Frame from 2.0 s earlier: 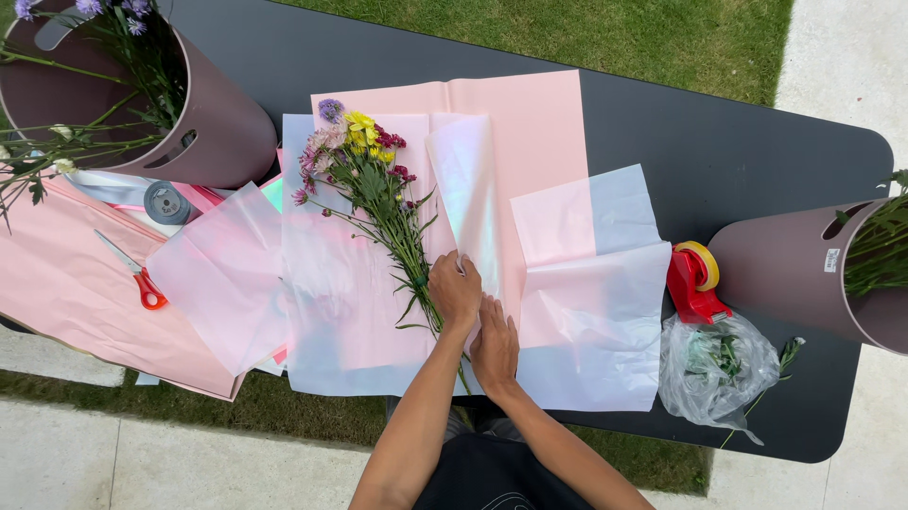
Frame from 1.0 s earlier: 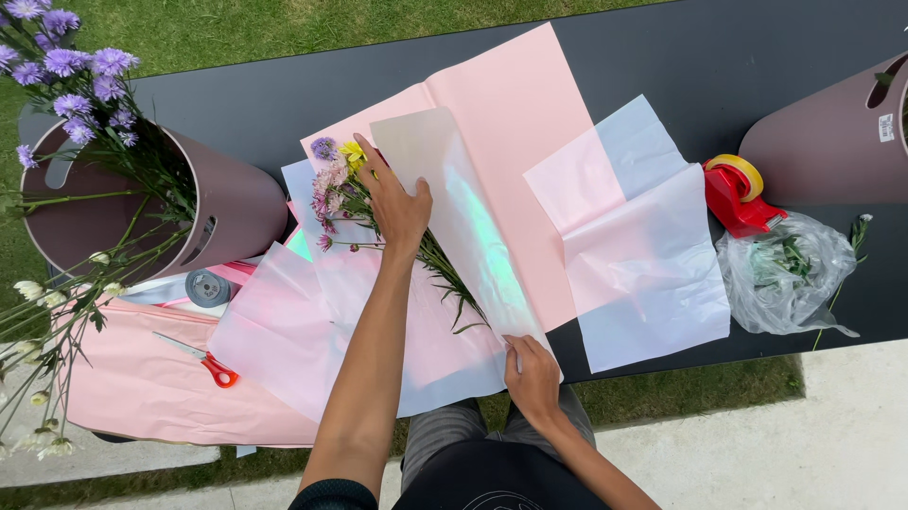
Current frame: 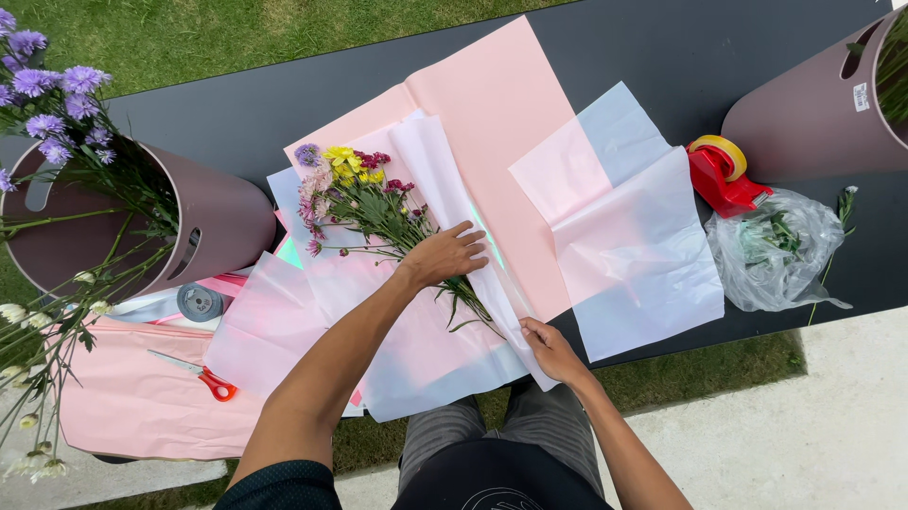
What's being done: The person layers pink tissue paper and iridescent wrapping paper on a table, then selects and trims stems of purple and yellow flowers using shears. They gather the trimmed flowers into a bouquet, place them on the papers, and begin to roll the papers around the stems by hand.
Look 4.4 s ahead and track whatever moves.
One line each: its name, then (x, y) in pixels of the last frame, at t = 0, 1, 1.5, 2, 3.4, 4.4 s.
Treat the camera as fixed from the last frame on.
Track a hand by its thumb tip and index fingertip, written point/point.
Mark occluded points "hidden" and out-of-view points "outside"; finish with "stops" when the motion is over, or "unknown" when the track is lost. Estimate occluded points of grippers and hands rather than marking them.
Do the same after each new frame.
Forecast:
iridescent translucent wrapping sheet: (471, 262) (476, 247) (465, 253) (469, 254) (436, 251) (442, 239)
left hand: (450, 264)/(478, 262) (466, 223)/(476, 218) (443, 234)/(456, 228) (461, 234)/(481, 212) (454, 271)/(443, 277) (450, 242)/(448, 248)
right hand: (526, 328)/(511, 333) (544, 306)/(539, 293) (521, 303)/(513, 303) (521, 312)/(519, 291) (492, 313)/(493, 291) (484, 313)/(499, 272)

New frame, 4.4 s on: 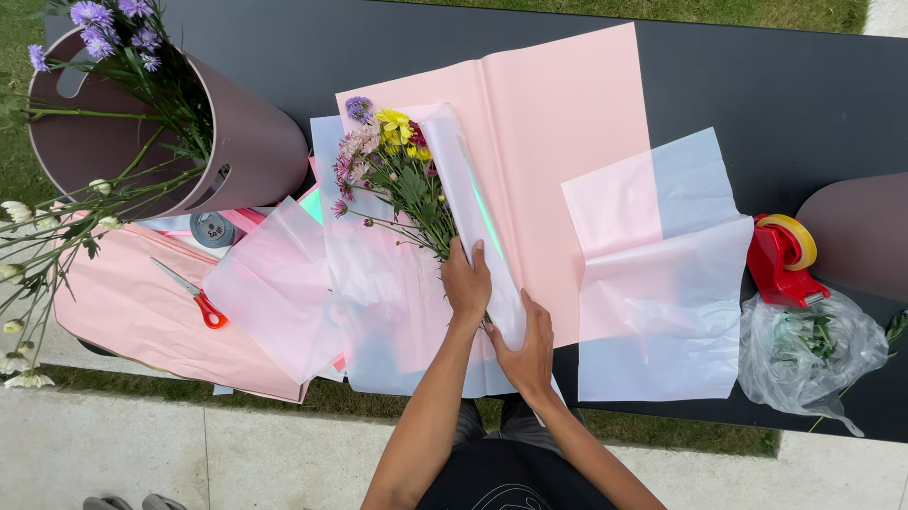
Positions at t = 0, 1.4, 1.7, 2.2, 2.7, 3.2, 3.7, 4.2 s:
iridescent translucent wrapping sheet: (471, 238) (465, 246) (479, 245) (462, 249) (455, 249) (452, 252) (455, 253) (467, 251)
left hand: (479, 244)/(474, 248) (477, 270)/(470, 283) (494, 272)/(484, 280) (484, 272)/(472, 276) (469, 274)/(463, 283) (464, 274)/(466, 287) (474, 306)/(466, 318) (503, 364)/(495, 363)
right hand: (492, 326)/(519, 290) (509, 313)/(514, 297) (507, 307)/(503, 301) (507, 310)/(500, 307) (497, 305)/(496, 277) (492, 303)/(477, 273) (487, 305)/(479, 274) (482, 311)/(484, 288)

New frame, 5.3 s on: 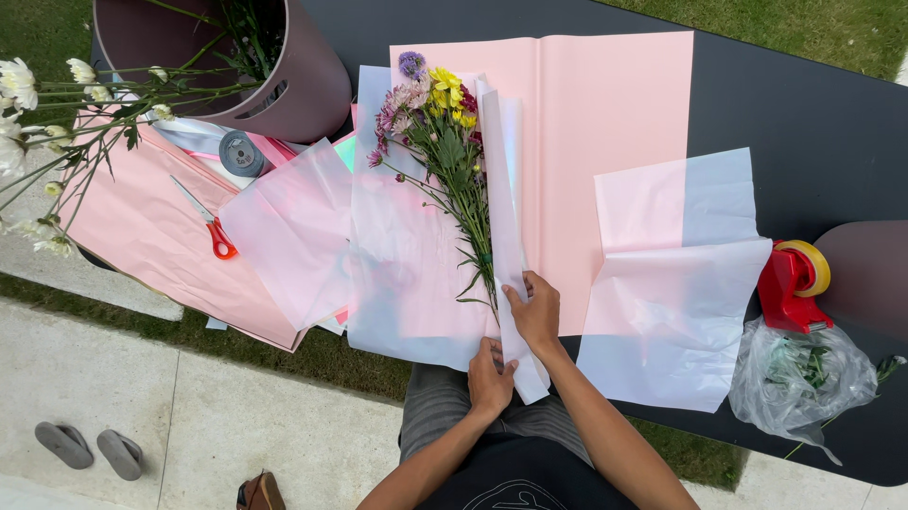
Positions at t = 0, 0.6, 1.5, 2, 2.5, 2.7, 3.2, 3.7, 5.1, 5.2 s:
iridescent translucent wrapping sheet: (501, 235) (498, 233) (495, 228) (487, 235) (491, 233) (491, 234) (484, 233) (466, 233) (480, 230) (483, 230)
left hand: (513, 362)/(502, 351) (498, 291)/(470, 285) (497, 271)/(474, 268) (492, 278)/(487, 280) (498, 279)/(496, 277) (490, 276)/(493, 278) (487, 278)/(487, 290) (463, 266)/(476, 273) (487, 274)/(482, 283) (490, 271)/(482, 279)
right hand: (510, 288)/(515, 283) (505, 291)/(514, 274) (508, 282)/(517, 258) (499, 285)/(505, 275) (495, 285)/(491, 282) (497, 282)/(495, 284) (501, 277)/(498, 281) (490, 287)/(491, 278) (493, 259)/(488, 257) (490, 260)/(491, 257)

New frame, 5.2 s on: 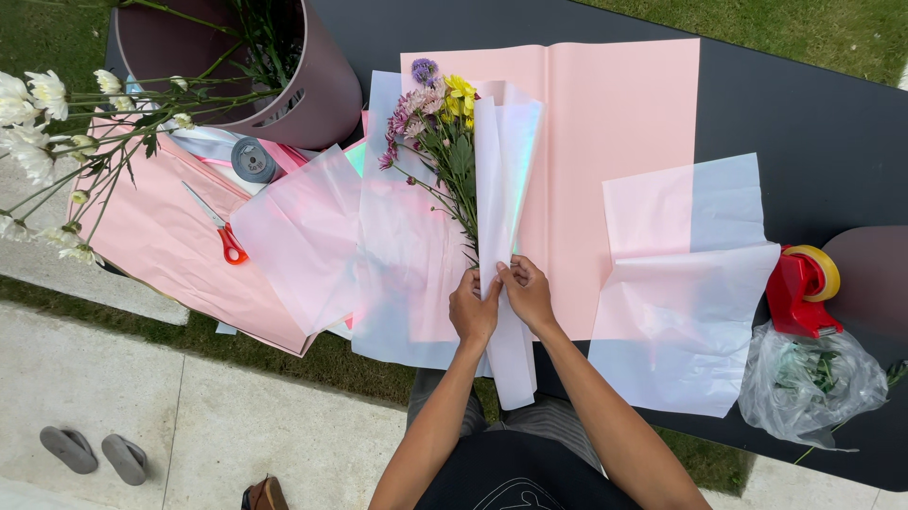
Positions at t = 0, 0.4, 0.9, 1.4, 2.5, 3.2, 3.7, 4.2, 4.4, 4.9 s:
left hand: (499, 276)/(491, 283) (493, 281)/(492, 282) (489, 267)/(488, 271) (486, 269)/(491, 272) (489, 269)/(494, 269) (507, 252)/(500, 252) (491, 251)/(486, 263) (489, 254)/(484, 264) (493, 261)/(484, 264) (500, 263)/(487, 266)
right hand: (499, 265)/(499, 262) (506, 273)/(513, 262) (503, 284)/(508, 274) (506, 290)/(515, 278) (509, 292)/(497, 273) (515, 232)/(523, 223) (502, 243)/(505, 229) (503, 287)/(511, 273) (509, 284)/(514, 272) (521, 281)/(529, 261)

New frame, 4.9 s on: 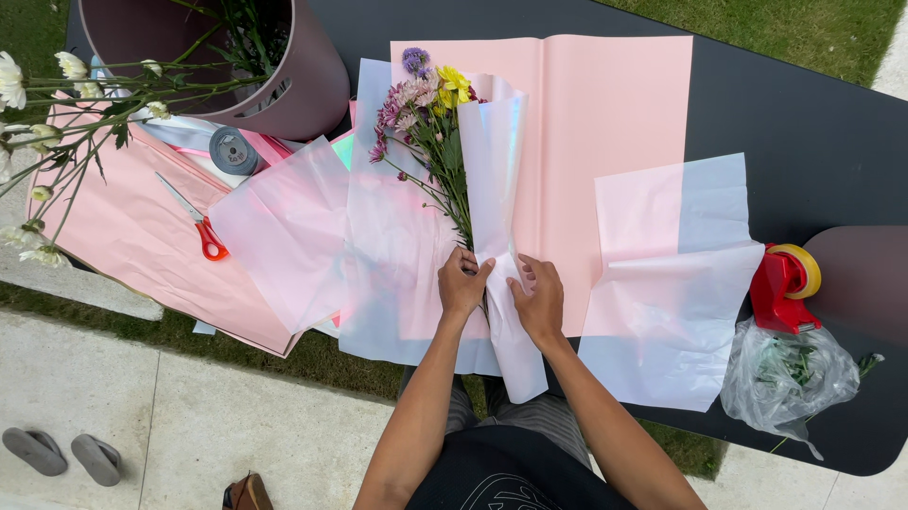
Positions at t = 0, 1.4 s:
right hand: (512, 280)/(521, 260) (482, 307)/(489, 278)

